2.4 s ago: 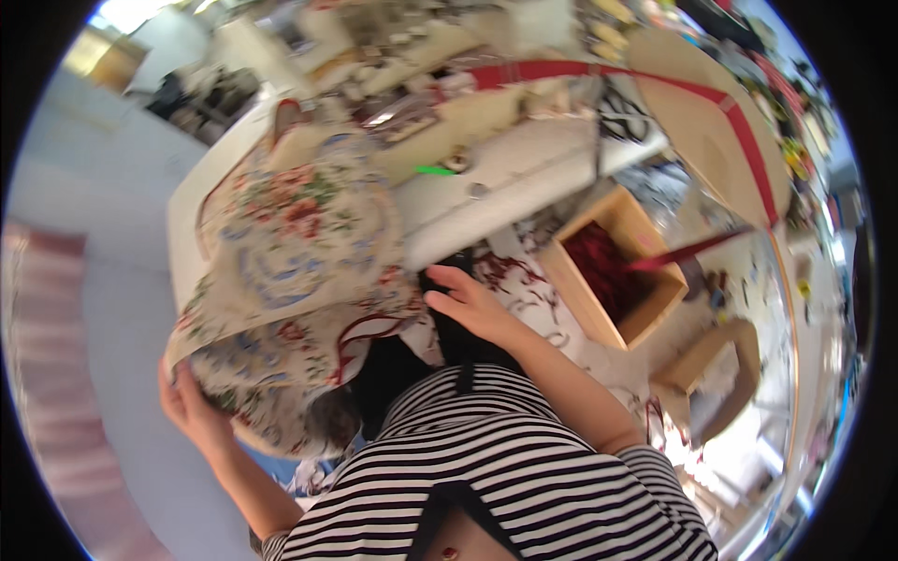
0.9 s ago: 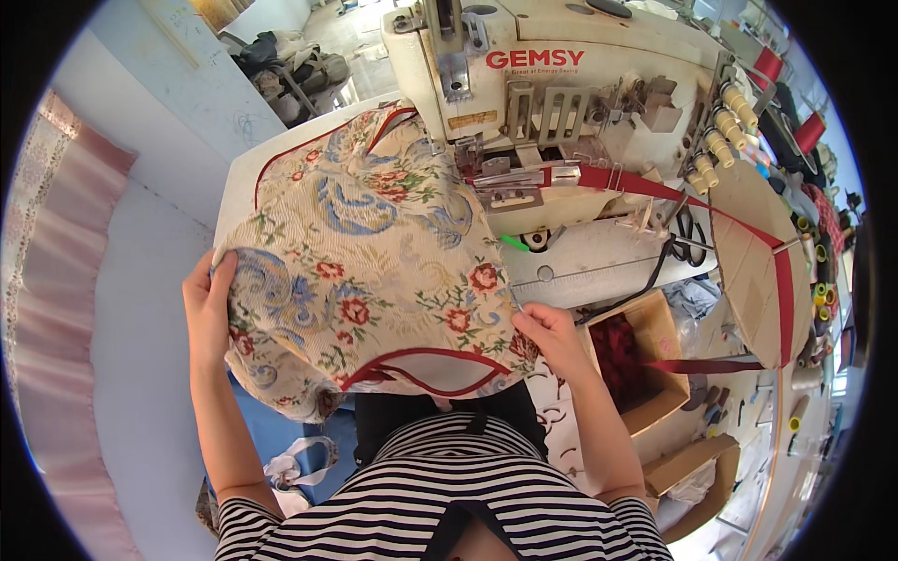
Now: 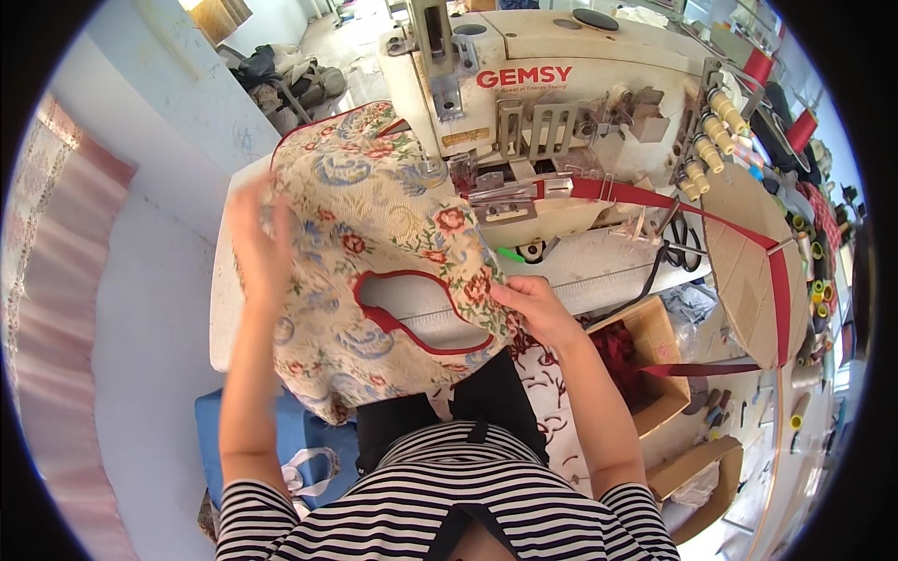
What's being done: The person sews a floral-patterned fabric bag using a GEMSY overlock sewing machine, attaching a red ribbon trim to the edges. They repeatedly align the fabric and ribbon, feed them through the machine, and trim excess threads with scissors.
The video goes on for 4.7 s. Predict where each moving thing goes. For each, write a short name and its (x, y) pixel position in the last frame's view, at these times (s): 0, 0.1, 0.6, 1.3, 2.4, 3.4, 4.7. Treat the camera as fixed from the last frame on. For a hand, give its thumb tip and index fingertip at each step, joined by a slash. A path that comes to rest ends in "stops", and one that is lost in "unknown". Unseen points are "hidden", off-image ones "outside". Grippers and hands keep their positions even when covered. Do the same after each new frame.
floral fabric piece with red trim: (372, 259) (364, 254) (363, 259) (366, 260) (358, 243) (349, 243) (367, 282)
left hand: (279, 194)/(276, 176) (411, 285)/(415, 287) (446, 255)/(415, 213) (418, 257)/(405, 207) (454, 264)/(475, 234) (440, 223)/(469, 207) (224, 255)/(222, 245)
right hand: (495, 287)/(482, 296) (495, 281)/(480, 290) (481, 272)/(464, 278) (485, 310)/(469, 313) (432, 301)/(419, 284) (424, 280)/(411, 277) (487, 383)/(475, 384)

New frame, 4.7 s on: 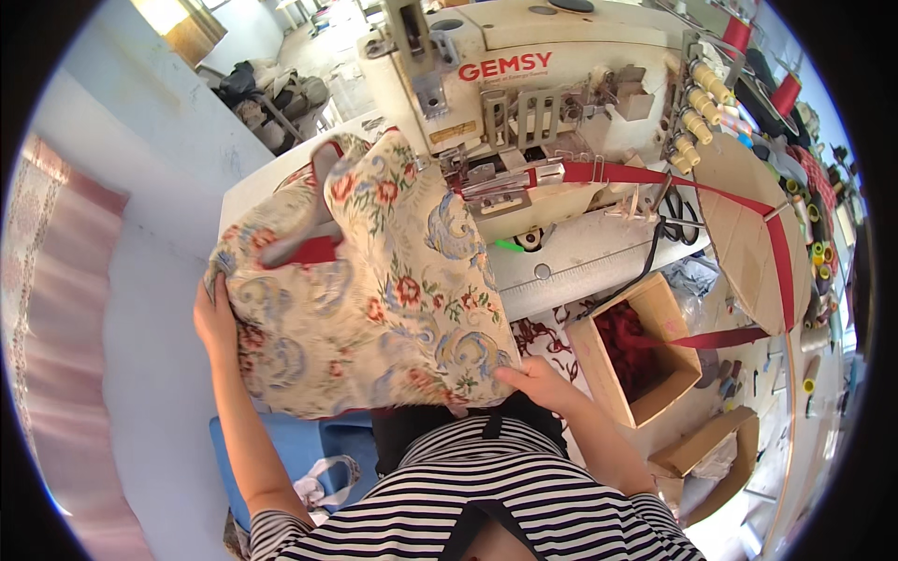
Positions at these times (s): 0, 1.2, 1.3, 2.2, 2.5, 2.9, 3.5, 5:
floral fabric piece with red trim: (368, 288) (368, 290) (368, 286) (358, 271) (348, 264) (338, 262) (330, 260) (342, 278)
left hand: (223, 276)/(221, 266) (409, 159)/(415, 145) (408, 155)/(414, 142) (385, 126)/(383, 115) (407, 228)/(431, 220) (440, 274)/(467, 244) (431, 245)/(461, 219) (427, 228)/(467, 207)
right hand: (497, 376)/(485, 378) (503, 388)/(490, 388) (501, 383)/(489, 383) (479, 318)/(474, 327) (469, 297)/(462, 304) (463, 261)/(451, 264) (458, 246)/(448, 255) (450, 335)/(437, 332)

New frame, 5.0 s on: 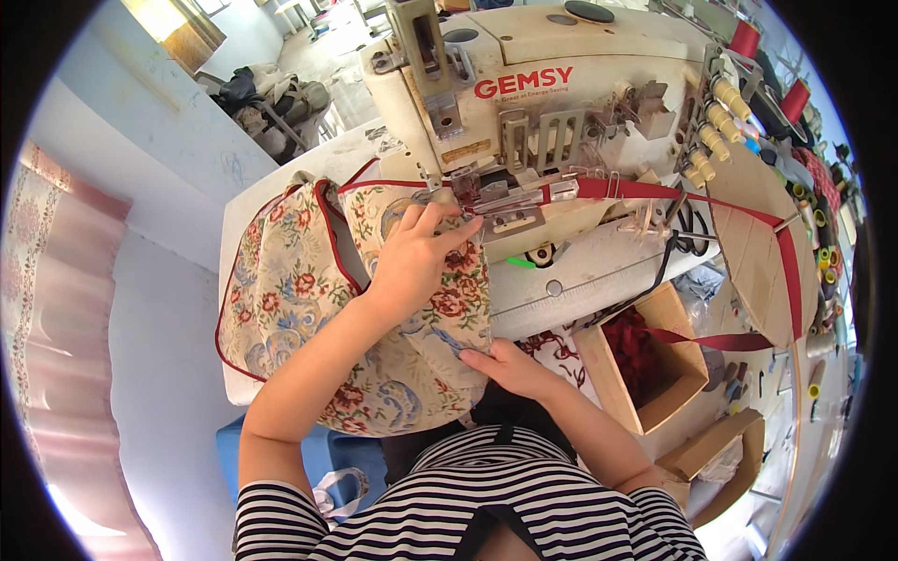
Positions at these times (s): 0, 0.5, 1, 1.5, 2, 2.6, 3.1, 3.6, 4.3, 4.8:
floral fabric piece with red trim: (351, 297) (358, 317) (374, 312) (384, 296) (362, 286) (355, 291) (351, 291) (354, 290) (353, 291) (344, 279)
black-handled scissors: (686, 224) (686, 224) (686, 224) (686, 224) (686, 224) (682, 302) (526, 326) (530, 332) (533, 335) (533, 339)
left hand: (438, 245)/(479, 224) (419, 227)/(457, 210) (432, 179)/(433, 151) (406, 177)/(401, 154) (434, 353)/(436, 331) (476, 329)/(479, 315) (476, 332)/(483, 316) (475, 334)/(484, 316) (491, 309)/(501, 295) (467, 261)/(477, 249)
right hand: (461, 353)/(447, 349) (498, 337)/(489, 348) (505, 365)/(492, 363) (500, 332)/(493, 338) (633, 292)/(632, 285) (674, 304)/(677, 311) (533, 368)/(546, 332) (530, 365)/(544, 347) (528, 367)/(539, 357) (528, 372)/(538, 364)

